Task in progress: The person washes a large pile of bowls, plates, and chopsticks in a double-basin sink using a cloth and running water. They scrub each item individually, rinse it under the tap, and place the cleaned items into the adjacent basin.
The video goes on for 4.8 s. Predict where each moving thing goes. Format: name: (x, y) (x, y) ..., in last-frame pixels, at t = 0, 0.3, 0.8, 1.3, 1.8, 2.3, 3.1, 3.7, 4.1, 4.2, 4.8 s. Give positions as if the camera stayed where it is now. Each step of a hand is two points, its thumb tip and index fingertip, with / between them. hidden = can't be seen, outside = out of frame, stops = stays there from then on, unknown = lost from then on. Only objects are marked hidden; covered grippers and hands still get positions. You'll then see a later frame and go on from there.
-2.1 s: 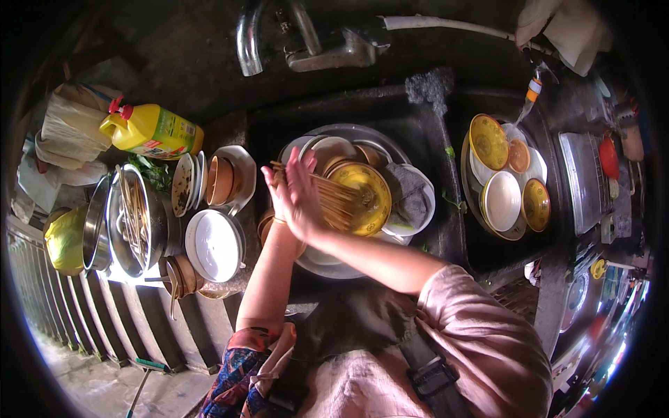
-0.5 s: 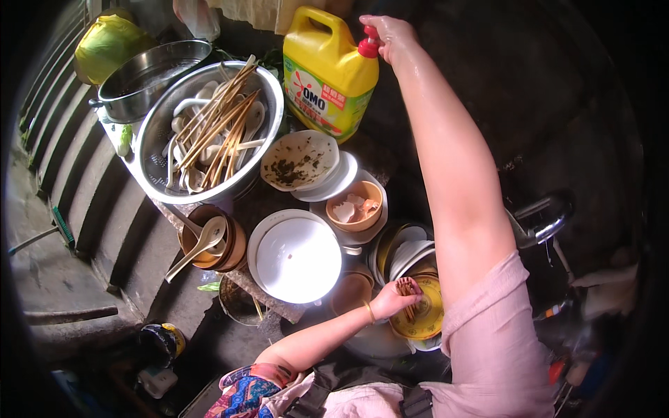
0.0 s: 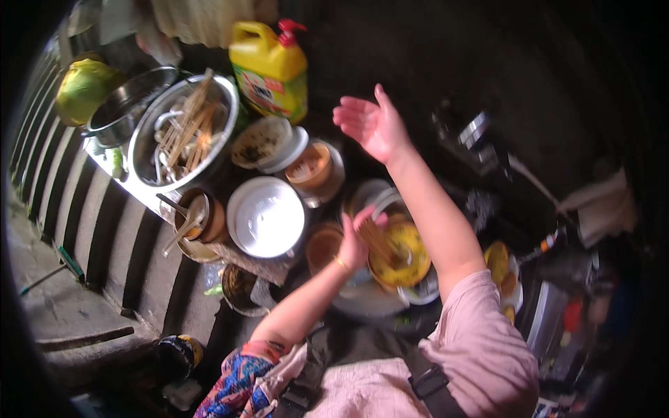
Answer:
bundle of wooden chopsticks: (378, 240) (395, 239) (393, 236) (387, 235) (390, 220) (366, 211) (363, 219) (419, 233) (388, 229) (396, 229) (389, 217)
left hand: (348, 215)/(376, 211) (367, 205)/(392, 200) (372, 189)/(394, 187) (369, 183)/(395, 187) (388, 202)/(395, 196) (329, 153)/(335, 166) (353, 194)/(357, 204) (381, 214)/(389, 229) (372, 196)/(395, 193) (378, 196)/(397, 194) (366, 190)/(389, 191)
right hand: (383, 92)/(349, 104) (389, 221)/(402, 199) (376, 208)/(398, 193) (380, 210)/(394, 196) (390, 206)/(407, 195) (404, 236)/(403, 231) (381, 250)/(412, 223) (404, 232)/(413, 223) (387, 214)/(399, 194) (392, 207)/(407, 189) (386, 201)/(393, 190)

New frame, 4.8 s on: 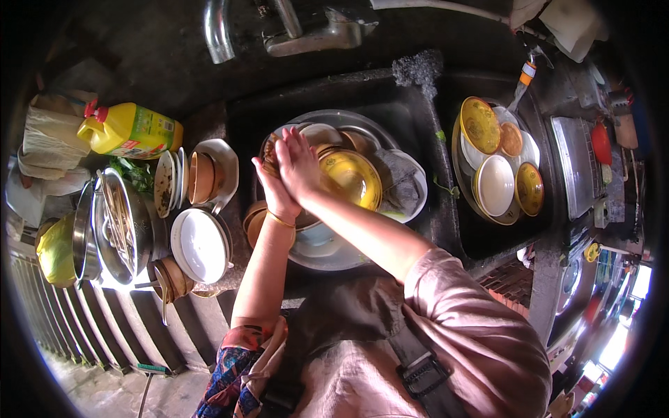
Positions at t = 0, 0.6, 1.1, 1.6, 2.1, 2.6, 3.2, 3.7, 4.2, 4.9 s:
bundle of wooden chopsticks: (295, 165) (297, 179) (283, 169) (291, 139) (410, 196) (330, 172) (333, 173) (330, 202) (308, 204) (353, 176)
gray dishcloth: (398, 182) (398, 182) (398, 182) (398, 182) (398, 182) (398, 182) (398, 182) (398, 182) (397, 185) (326, 168)
left hand: (250, 161)/(281, 139) (250, 161)/(283, 138) (254, 165)/(275, 152) (241, 115)/(254, 110) (325, 159)/(360, 157) (295, 155)/(328, 130) (327, 213)/(322, 185) (323, 228)/(331, 221) (307, 237)/(314, 232) (354, 205)/(359, 208)
right hand: (272, 158)/(282, 135) (273, 160)/(287, 140) (282, 165)/(283, 144) (332, 162)/(341, 141) (453, 150)/(450, 154) (309, 159)/(313, 140) (349, 137)/(348, 144) (359, 149)/(378, 129) (421, 193)/(427, 180) (344, 184)/(359, 162)

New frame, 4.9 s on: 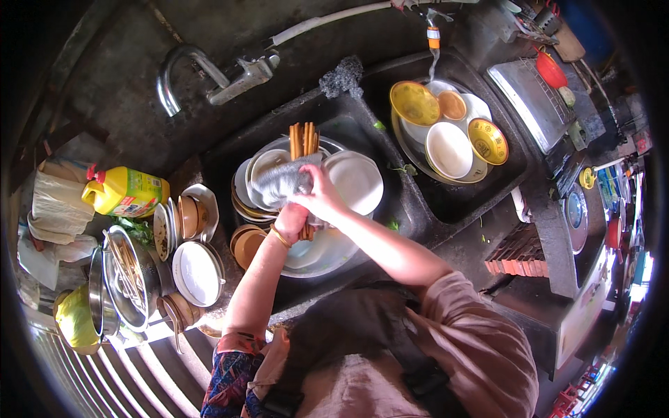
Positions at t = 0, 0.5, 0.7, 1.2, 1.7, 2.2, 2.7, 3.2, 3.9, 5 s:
bundle of wooden chopsticks: (303, 180) (304, 197) (295, 186) (312, 192) (287, 209) (277, 224) (278, 234) (262, 230) (289, 220) (280, 233)
gray dishcloth: (283, 182) (314, 131) (294, 171) (313, 151) (302, 128) (274, 212) (273, 177) (320, 165) (313, 196) (288, 195)
left hand: (311, 204)/(317, 205) (317, 214)/(326, 209) (313, 205)/(320, 204) (324, 204)/(331, 209) (301, 226)/(307, 228) (295, 241)/(294, 246) (296, 255)/(297, 259) (286, 245)/(285, 229) (307, 241)/(313, 233) (299, 250)/(298, 257)
right hand: (297, 188)/(305, 167) (323, 146)/(325, 141) (309, 185)/(314, 173) (312, 155)/(307, 154) (315, 156)/(311, 147) (269, 213)/(262, 206) (284, 172)/(282, 168) (325, 140)/(314, 140) (283, 196)/(287, 197) (269, 198)/(269, 200)

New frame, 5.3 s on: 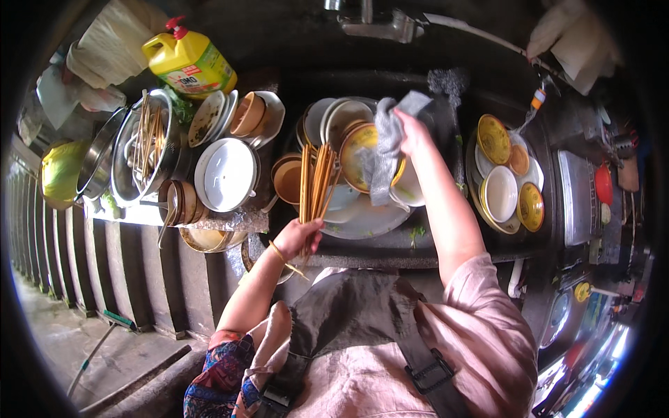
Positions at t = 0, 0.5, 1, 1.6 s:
bundle of wooden chopsticks: (313, 196) (333, 177) (334, 187) (346, 165)
gray dishcloth: (390, 136) (352, 160) (357, 166) (343, 160)
left hand: (320, 224)/(323, 228) (343, 195)/(343, 202) (339, 212)/(332, 223) (348, 201)/(348, 205)
right hand: (394, 111)/(383, 113) (335, 158)/(334, 162) (341, 135)/(343, 139) (337, 150)/(339, 150)

